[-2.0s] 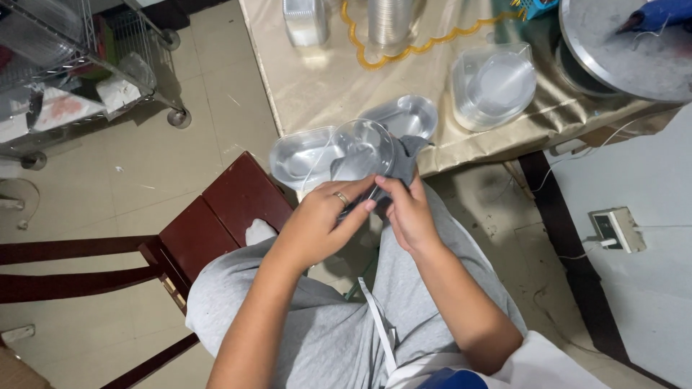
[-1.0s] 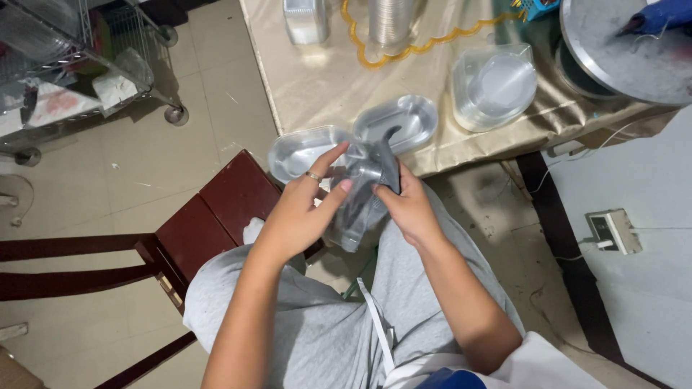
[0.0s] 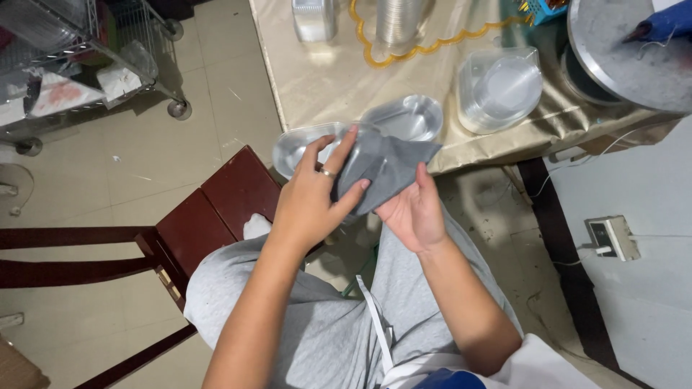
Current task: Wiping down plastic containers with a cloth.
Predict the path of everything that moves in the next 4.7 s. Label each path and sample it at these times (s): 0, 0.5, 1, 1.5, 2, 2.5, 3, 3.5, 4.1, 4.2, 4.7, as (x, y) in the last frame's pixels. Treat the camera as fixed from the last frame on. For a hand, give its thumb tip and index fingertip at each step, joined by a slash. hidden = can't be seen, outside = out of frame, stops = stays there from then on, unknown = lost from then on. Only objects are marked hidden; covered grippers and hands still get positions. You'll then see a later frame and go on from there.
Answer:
gray cloth: (384, 168) (345, 190) (351, 185) (372, 186) (392, 165) (374, 184) (359, 195) (375, 183) (369, 195) (376, 195) (365, 201)
clear oval plastic container: (355, 168) (329, 162) (339, 172) (347, 161) (364, 178) (355, 161) (335, 174) (354, 191) (348, 193) (363, 200) (340, 180)
left hand: (365, 186)/(352, 128) (331, 160)/(305, 114) (332, 160)/(316, 133) (350, 166)/(325, 122) (376, 192)/(365, 138) (355, 170)/(326, 122) (329, 165)/(308, 117) (352, 176)/(355, 137) (338, 167)/(343, 137) (355, 188)/(365, 152) (335, 162)/(330, 128)
right hand: (422, 160)/(375, 142) (349, 231)/(354, 233) (364, 208)/(371, 221) (420, 171)/(361, 169) (467, 148)/(398, 141) (429, 167)/(360, 165) (402, 185)/(350, 185) (432, 159)/(371, 152) (415, 177)/(357, 175) (427, 166)/(368, 168) (385, 211)/(367, 197)

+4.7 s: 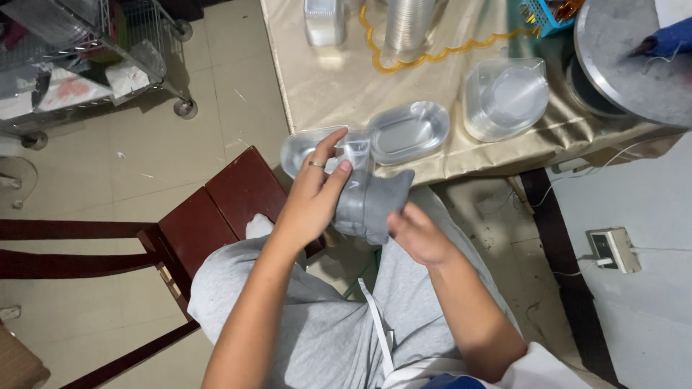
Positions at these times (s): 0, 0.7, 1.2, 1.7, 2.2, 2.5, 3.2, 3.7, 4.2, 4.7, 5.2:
gray cloth: (373, 203) (398, 192) (353, 206) (358, 200) (419, 159) (393, 136) (377, 123) (379, 117) (372, 130) (393, 107) (411, 154)
clear oval plastic container: (351, 182) (382, 189) (317, 187) (345, 212) (391, 133) (384, 132) (383, 124) (388, 118) (402, 124) (394, 126) (394, 126)
left hand: (347, 163)/(343, 130) (388, 218)/(368, 153) (269, 144)/(309, 147) (300, 145)/(334, 173) (282, 141)/(302, 139) (299, 147)/(316, 153) (313, 155)/(325, 161) (322, 157)/(330, 161) (323, 155)/(322, 159) (315, 181)/(323, 171) (312, 183)/(321, 179)
right hand: (394, 214)/(375, 200) (403, 190)/(392, 181) (344, 256)/(339, 218) (357, 241)/(349, 217) (396, 187)/(404, 174) (374, 166)/(385, 156) (362, 157)/(379, 139) (368, 145)/(393, 128) (374, 153)/(389, 131) (407, 122)/(401, 105) (429, 161)/(430, 131)

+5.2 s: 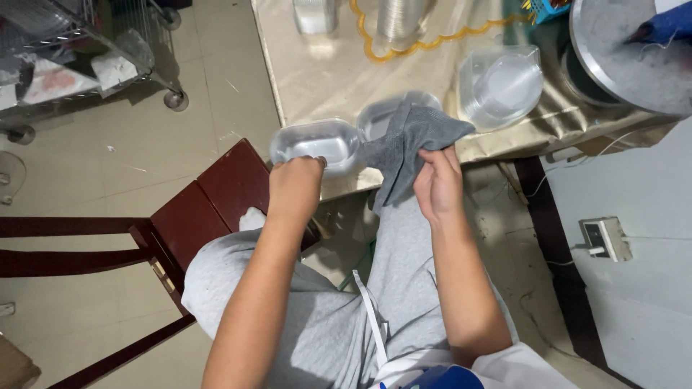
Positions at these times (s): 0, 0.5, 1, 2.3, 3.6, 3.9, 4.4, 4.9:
gray cloth: (409, 144) (399, 145) (393, 150) (358, 173) (353, 184) (383, 181) (352, 181) (372, 175)
clear oval plastic container: (316, 146) (316, 149) (317, 148) (334, 146) (334, 171) (360, 190) (320, 144) (354, 162)
left hand: (309, 174)/(318, 170) (312, 173)/(321, 170) (309, 168)/(323, 156) (325, 135)/(319, 133) (306, 147)/(333, 149) (352, 179)/(347, 158) (286, 137)/(321, 139) (325, 147)/(331, 139)
right hand: (427, 151)/(428, 120) (437, 139)/(408, 122) (428, 144)/(406, 123) (380, 186)/(362, 165) (369, 213)/(355, 201) (404, 167)/(381, 161) (365, 196)/(349, 186) (395, 178)/(380, 163)

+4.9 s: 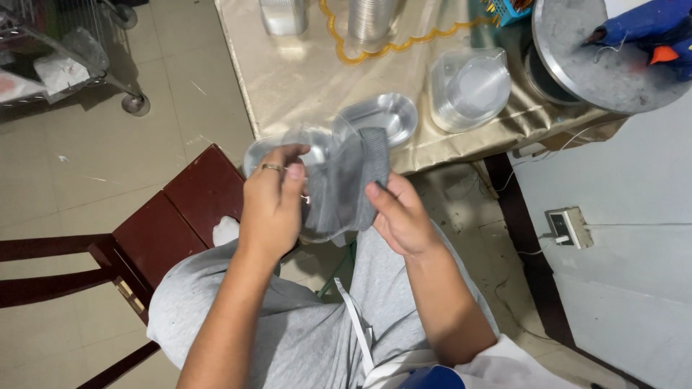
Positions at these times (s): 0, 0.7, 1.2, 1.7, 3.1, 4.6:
gray cloth: (348, 184) (331, 185) (266, 159) (266, 157) (276, 153) (318, 182)
clear oval plastic container: (328, 178) (325, 204) (228, 132) (231, 130) (251, 128) (322, 164)
left hand: (297, 161)/(303, 149) (292, 165)/(317, 155) (184, 132)/(244, 120) (191, 130)/(250, 117) (210, 125)/(257, 120) (299, 148)/(309, 147)

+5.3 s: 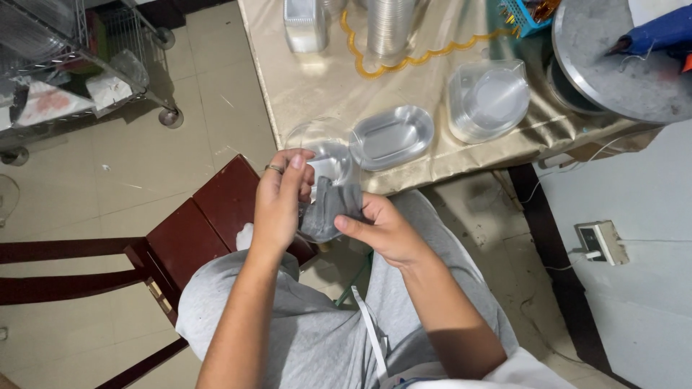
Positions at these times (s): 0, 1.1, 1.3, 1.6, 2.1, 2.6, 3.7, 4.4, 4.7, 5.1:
gray cloth: (330, 209) (326, 196) (353, 190) (367, 185) (368, 192) (361, 201) (360, 194) (328, 210) (357, 195) (359, 195)
clear oval plastic container: (322, 178) (316, 175) (326, 190) (340, 188) (344, 191) (347, 193) (342, 188) (314, 177) (339, 195) (342, 192)
left hand: (299, 159)/(311, 157) (301, 180)/(280, 154) (313, 180)/(295, 155) (342, 195)/(316, 162) (340, 197)/(321, 162) (339, 198)/(319, 160) (340, 196)/(315, 158) (284, 173)/(289, 158) (333, 189)/(315, 163) (344, 197)/(311, 165)
right hand: (338, 222)/(327, 212) (346, 227)/(338, 200) (366, 212)/(360, 184) (381, 203)/(378, 171) (373, 206)/(366, 183) (373, 211)/(358, 193) (374, 205)/(360, 185) (346, 242)/(332, 215) (369, 206)/(359, 189) (376, 199)/(365, 184)

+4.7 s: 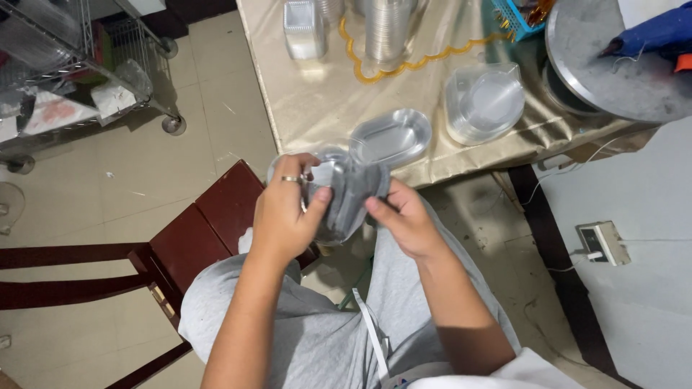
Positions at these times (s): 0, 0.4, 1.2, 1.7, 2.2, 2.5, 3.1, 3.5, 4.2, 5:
gray cloth: (355, 194) (357, 195) (347, 209) (359, 191) (358, 192) (362, 193) (363, 190) (365, 198) (360, 170) (361, 167)
clear oval plastic container: (336, 194) (339, 192) (340, 189) (342, 188) (340, 192) (339, 189) (344, 187) (343, 190) (331, 181) (326, 181)
left hand: (330, 188)/(313, 163) (341, 196)/(308, 165) (332, 189)/(314, 160) (337, 190)/(310, 160) (338, 194)/(314, 160) (340, 196)/(306, 160) (341, 194)/(310, 159) (340, 192)/(309, 161) (344, 201)/(307, 159) (330, 203)/(303, 163)
right hand: (366, 205)/(357, 188) (374, 198)/(362, 184) (365, 206)/(351, 207) (367, 202)/(361, 178) (367, 206)/(361, 181) (369, 208)/(365, 178) (372, 209)/(362, 183) (372, 211)/(365, 179) (361, 206)/(373, 153) (363, 195)/(380, 149)

